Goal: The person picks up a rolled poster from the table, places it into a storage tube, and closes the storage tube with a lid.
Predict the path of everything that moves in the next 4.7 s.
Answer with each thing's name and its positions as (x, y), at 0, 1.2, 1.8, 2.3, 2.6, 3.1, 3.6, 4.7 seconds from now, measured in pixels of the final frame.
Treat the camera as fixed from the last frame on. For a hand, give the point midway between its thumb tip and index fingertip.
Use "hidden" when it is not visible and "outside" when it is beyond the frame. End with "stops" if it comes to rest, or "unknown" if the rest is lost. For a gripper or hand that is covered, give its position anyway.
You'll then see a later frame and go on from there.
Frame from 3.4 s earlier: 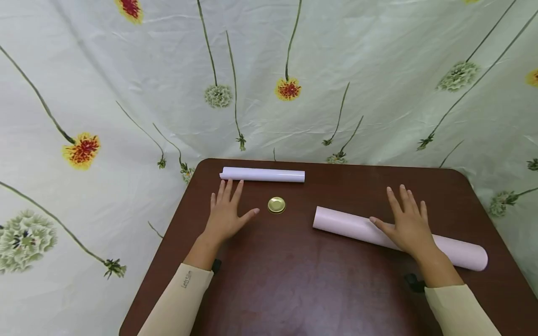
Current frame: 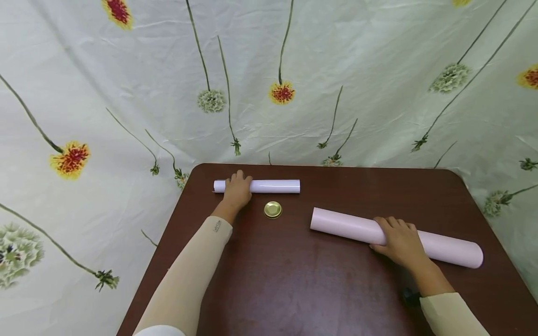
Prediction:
white rolled poster: (257, 187) (256, 185) (258, 191) (259, 199) (259, 204) (261, 208) (264, 210) (268, 213)
pink storage tube: (392, 236) (400, 230) (401, 227) (402, 227) (402, 227) (398, 225) stops
left hand: (239, 185) (241, 186) (241, 193) (243, 201) (243, 207) (246, 212) (248, 213) (254, 215)
right hand: (361, 231) (369, 224) (372, 221) (373, 220) (372, 218) (369, 218) stops

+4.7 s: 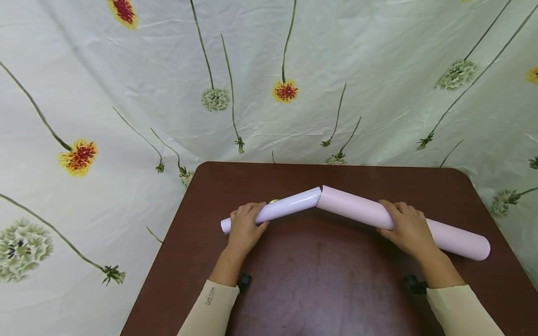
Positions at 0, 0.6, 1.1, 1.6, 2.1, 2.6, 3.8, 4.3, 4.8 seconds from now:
white rolled poster: (272, 211) (273, 210) (274, 212) (276, 212) (278, 212) (280, 212) (287, 213) (288, 212) (291, 210)
pink storage tube: (400, 221) (401, 219) (400, 220) (399, 220) (398, 221) (398, 221) (390, 223) stops
left hand: (257, 213) (258, 212) (259, 212) (261, 212) (263, 213) (266, 213) (271, 212) (272, 212) (266, 211)
right hand: (369, 215) (368, 214) (367, 215) (366, 216) (365, 217) (366, 217) (358, 219) stops

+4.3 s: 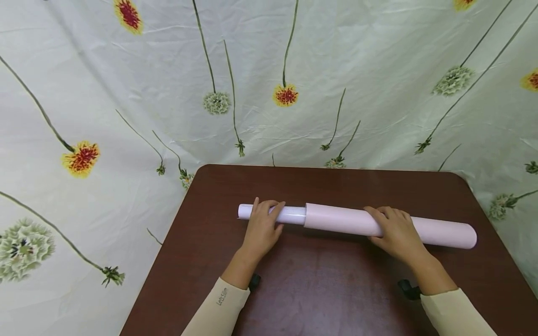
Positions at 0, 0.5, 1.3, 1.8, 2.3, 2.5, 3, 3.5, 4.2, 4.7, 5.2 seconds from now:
left hand: (272, 214) (266, 213) (240, 202) (240, 201) (241, 203) (242, 203) (245, 205) (246, 206) (256, 209) (261, 211) (264, 213)

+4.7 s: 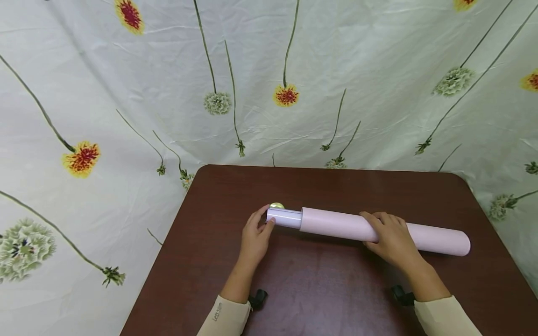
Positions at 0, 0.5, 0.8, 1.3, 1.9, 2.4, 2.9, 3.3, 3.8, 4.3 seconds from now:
pink storage tube: (383, 231) (380, 232) (378, 232) (376, 233) (374, 234) (373, 234) (371, 234) (371, 234) (374, 232) (375, 231)
left hand: (261, 211) (265, 213) (266, 214) (272, 216) (279, 220) (281, 222) (281, 221) (280, 221) (273, 217) (263, 212)
right hand: (352, 227) (349, 228) (348, 229) (345, 229) (343, 231) (342, 231) (341, 231) (341, 232) (343, 229) (345, 228)

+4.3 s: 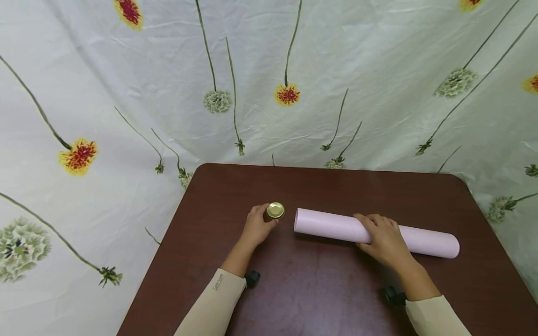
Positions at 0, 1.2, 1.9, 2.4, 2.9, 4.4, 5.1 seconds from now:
round gold lid: (276, 210) (276, 211) (277, 210) (281, 209) (284, 209) (289, 213) (292, 214)
left hand: (263, 212) (265, 211) (265, 212) (270, 211) (273, 212) (281, 215) (284, 214)

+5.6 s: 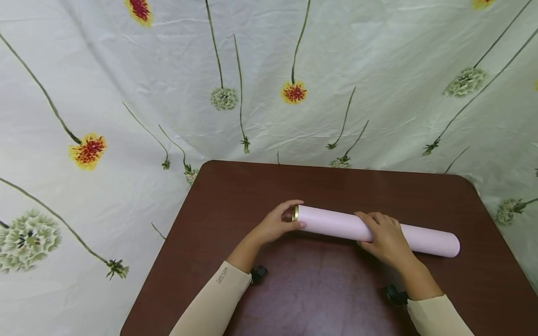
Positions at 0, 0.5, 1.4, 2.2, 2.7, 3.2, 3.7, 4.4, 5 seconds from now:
pink storage tube: (376, 231) (372, 229) (371, 231) (371, 232) (369, 228) (363, 226) (354, 222) (339, 215) (329, 215)
round gold lid: (296, 214) (294, 215) (293, 215) (291, 212) (290, 211) (284, 210) (277, 207) hidden hidden
left hand: (293, 213) (298, 209) (298, 214) (297, 213) (292, 210) (284, 208) (276, 204) (257, 206) (251, 206)
right hand: (346, 227) (343, 227) (342, 228) (339, 228) (341, 224) (365, 218) (401, 218) (397, 218) (381, 216)

